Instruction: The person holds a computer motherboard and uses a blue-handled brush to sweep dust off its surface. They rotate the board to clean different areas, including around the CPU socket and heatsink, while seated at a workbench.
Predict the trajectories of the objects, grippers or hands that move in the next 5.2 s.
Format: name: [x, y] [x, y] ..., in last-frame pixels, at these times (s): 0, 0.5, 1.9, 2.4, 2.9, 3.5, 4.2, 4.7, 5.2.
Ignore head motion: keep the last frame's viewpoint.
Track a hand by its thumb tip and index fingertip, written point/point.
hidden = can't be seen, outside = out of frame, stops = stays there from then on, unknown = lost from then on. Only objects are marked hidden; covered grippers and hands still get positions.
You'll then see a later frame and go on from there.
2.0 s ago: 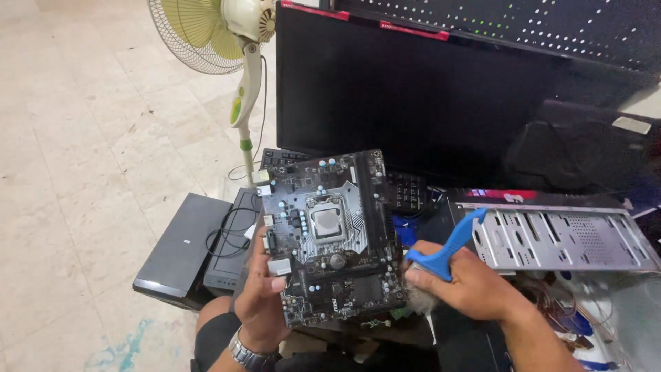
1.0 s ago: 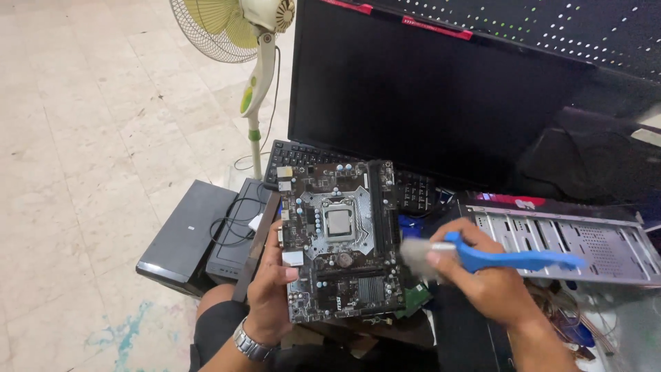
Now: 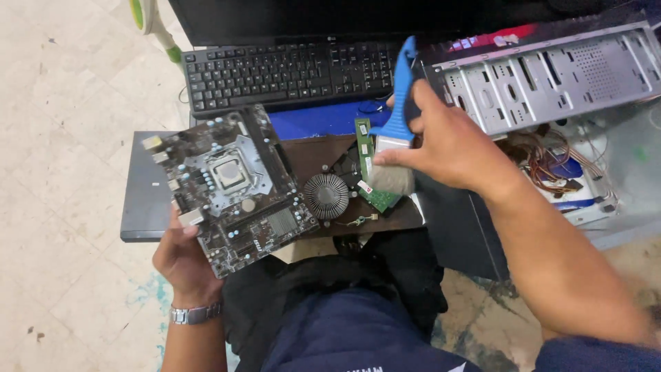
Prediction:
black computer motherboard: [233, 188] [288, 214] [289, 192] [290, 192] [278, 200] [289, 194] [285, 194] [291, 181] [300, 164]
blue-handled brush: [398, 122] [368, 160] [358, 131] [363, 120] [348, 135] [344, 137] [347, 130] [357, 128] [427, 98]
left hand: [193, 230]/[192, 182] [240, 239]/[253, 185] [234, 216]/[236, 188] [236, 219]/[248, 186] [221, 232]/[234, 191] [231, 220]/[241, 189] [224, 218]/[239, 196] unknown
right hand: [375, 163]/[399, 105] [375, 184]/[367, 132] [364, 159]/[354, 119] [368, 148]/[358, 107] [361, 161]/[348, 125] [364, 163]/[350, 122] [369, 156]/[352, 114] [374, 155]/[357, 115] [393, 111]/[416, 88]

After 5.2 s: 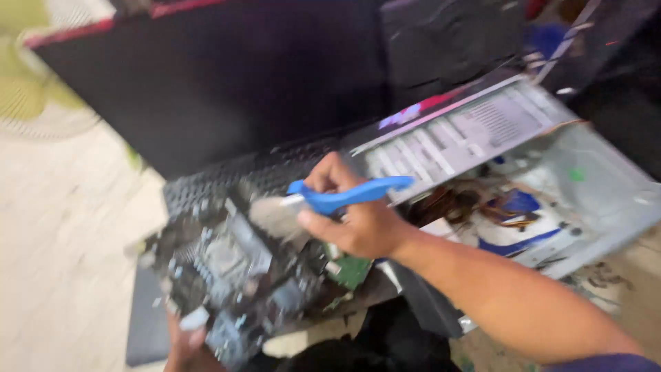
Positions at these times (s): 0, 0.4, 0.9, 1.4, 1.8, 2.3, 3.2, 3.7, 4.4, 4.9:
black computer motherboard: [250, 273] [246, 259] [240, 267] [247, 281] [231, 290] [233, 284] [237, 273] [240, 275] [226, 274] [241, 274]
blue-handled brush: [325, 203] [327, 197] [315, 228] [360, 176] [331, 206] [322, 229] [328, 239] [343, 226] [330, 245] [348, 219]
right hand: [300, 219]/[315, 197] [301, 226]/[285, 191] [296, 244]/[275, 222] [325, 189]/[322, 168] [307, 217]/[292, 196] [298, 245]/[283, 232] [305, 262]/[298, 253] [309, 253]/[303, 243] [306, 271]/[312, 273] [298, 245]/[288, 225]

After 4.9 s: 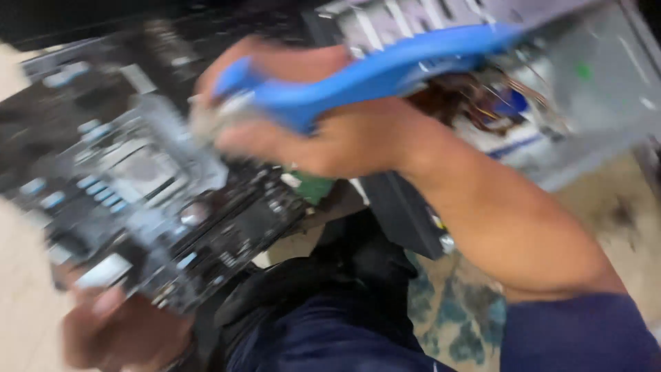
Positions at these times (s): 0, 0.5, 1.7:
black computer motherboard: [155, 181] [154, 176] [116, 189]
blue-handled brush: [315, 95] [242, 144] [283, 141]
left hand: [104, 292]/[90, 221] [88, 332]/[90, 293] [108, 291]/[37, 224]
right hand: [228, 140]/[206, 103] [280, 176]/[295, 170] [231, 192]/[230, 179]

